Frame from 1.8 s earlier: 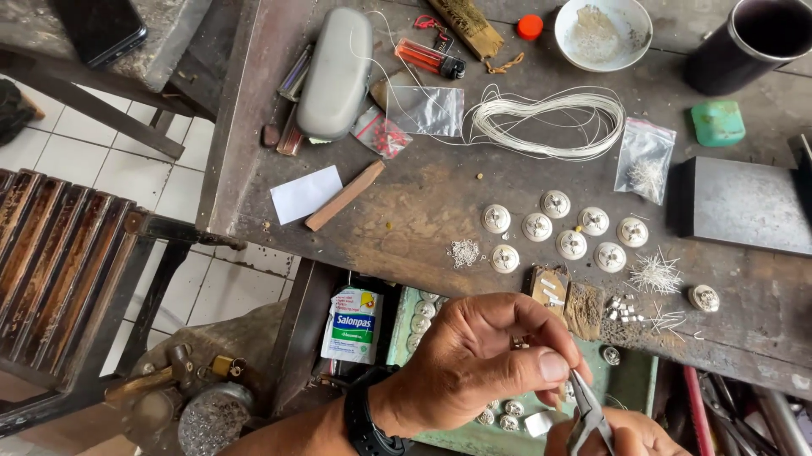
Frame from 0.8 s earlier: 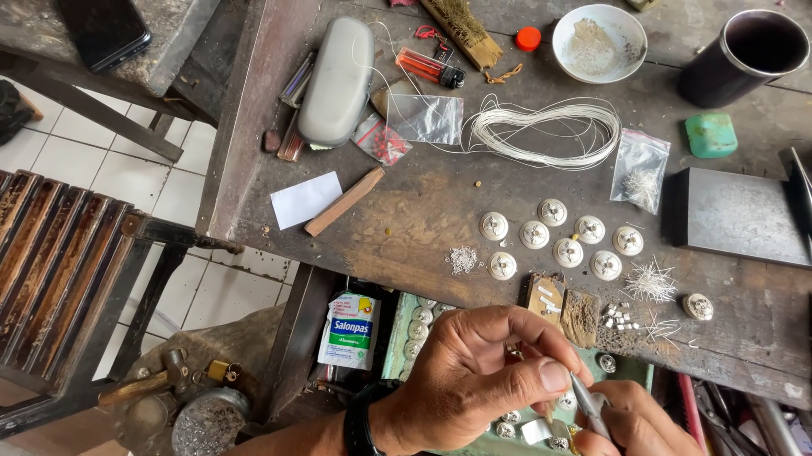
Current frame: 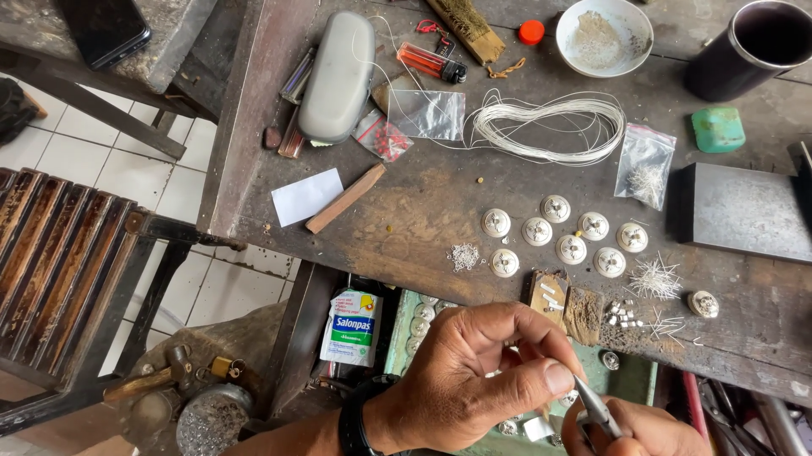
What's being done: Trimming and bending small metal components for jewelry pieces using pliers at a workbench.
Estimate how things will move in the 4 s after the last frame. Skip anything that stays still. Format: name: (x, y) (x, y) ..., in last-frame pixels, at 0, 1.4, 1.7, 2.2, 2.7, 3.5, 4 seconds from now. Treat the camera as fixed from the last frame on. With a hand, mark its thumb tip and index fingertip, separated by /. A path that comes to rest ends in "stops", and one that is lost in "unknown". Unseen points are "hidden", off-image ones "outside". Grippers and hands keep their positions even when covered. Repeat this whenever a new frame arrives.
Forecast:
small steel pliers: (601, 421) (603, 417) (601, 407) (599, 399) (608, 417) (621, 426) (623, 413)
short silver wire piece: hidden hidden hidden hidden (566, 378) (571, 386) (587, 374)
left hand: (564, 376)/(568, 371) (572, 378)/(570, 371) (572, 367)/(580, 360) (574, 365)/(582, 361) (567, 372)/(569, 371) (570, 377)/(592, 378) (581, 380)/(593, 370)
right hand: (604, 433)/outside (603, 426)/outside (594, 401)/(589, 429) (584, 400)/(606, 409) (619, 443)/(598, 449) (631, 452)/(625, 454) (627, 431)/outside

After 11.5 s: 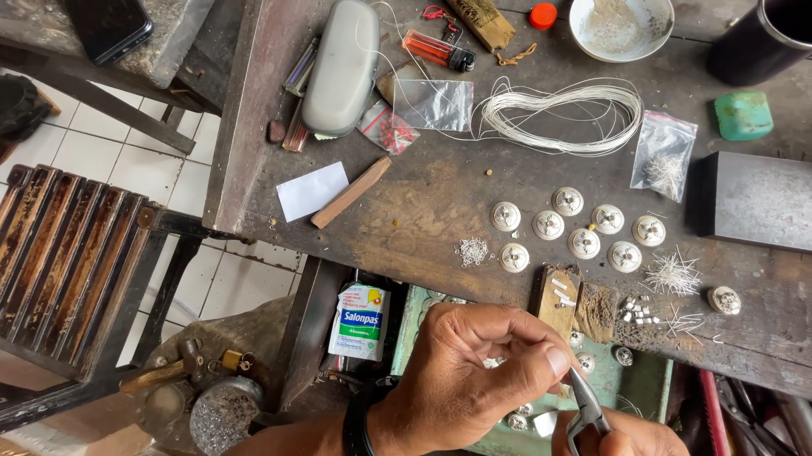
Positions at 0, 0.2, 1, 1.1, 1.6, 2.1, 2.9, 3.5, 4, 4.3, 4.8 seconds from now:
small steel pliers: hidden (600, 412) (596, 395) (597, 396) (592, 394) (592, 394) (602, 391) (625, 413) (624, 416) (622, 416) (595, 391)
left hand: (561, 355)/(566, 365) (562, 352)/(571, 364) (565, 345)/(578, 356) (565, 346)/(579, 357) (561, 341)/(573, 353) (564, 341)/(569, 354) (574, 347)/(575, 351) (601, 378)/(609, 349) (607, 382)/(615, 359) (607, 379)/(613, 360) (564, 328)/(557, 316)

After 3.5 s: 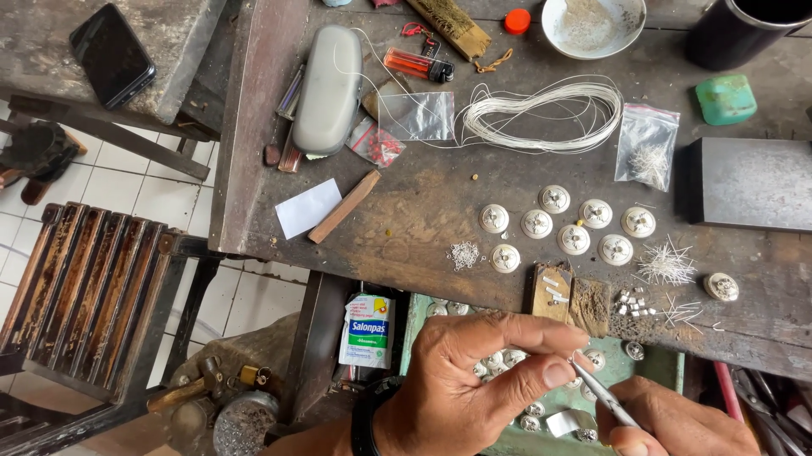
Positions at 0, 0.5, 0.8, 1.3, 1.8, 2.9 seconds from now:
small steel pliers: (610, 403) (607, 406) (606, 406) (583, 383) (583, 384) (748, 392)
left hand: (569, 368)/(577, 340) (572, 371)/(582, 349) (572, 368)/(580, 350) (533, 321)/(528, 310) (451, 250)/(461, 230) (573, 347)/(573, 332)
right hand: (622, 395)/(608, 455) (610, 390)/outside (603, 391)/outside (595, 379)/(584, 416) (577, 393)/(576, 413) (751, 438)/outside

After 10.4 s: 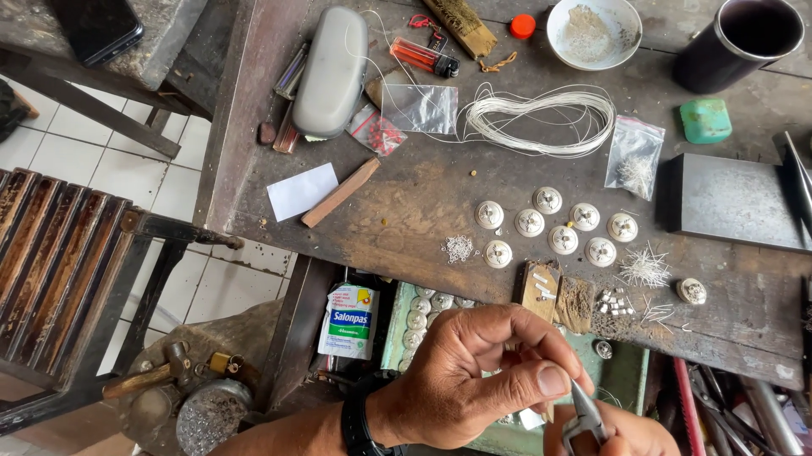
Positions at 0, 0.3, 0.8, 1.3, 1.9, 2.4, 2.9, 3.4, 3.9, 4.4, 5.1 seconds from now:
small steel pliers: (587, 417) (591, 418) (592, 410) (596, 411) (595, 401) (590, 399) (594, 407) (595, 402) (594, 399) (589, 406) (617, 422)
short silver wire piece: hidden hidden hidden hidden hidden hidden hidden hidden hidden (552, 372) (575, 386)
left hand: (563, 377)/(569, 375) (565, 379)/(568, 377) (562, 371)/(568, 369) (563, 373)/(566, 370) (561, 374)/(564, 368) (559, 367)/(564, 362) (563, 372)/(564, 365) (568, 369)/(575, 365) (565, 365)/(574, 364) (552, 364)/(553, 367) (573, 386)/(592, 382)
right hand: (611, 439)/(545, 438) (580, 428)/(575, 443) (592, 434)/(589, 450) (608, 442)/outside (579, 404)/(587, 402) (584, 420)/(581, 416) (605, 431)/outside (581, 411)/(590, 401) (584, 413)/(580, 409) (605, 440)/(590, 437) (623, 444)/outside

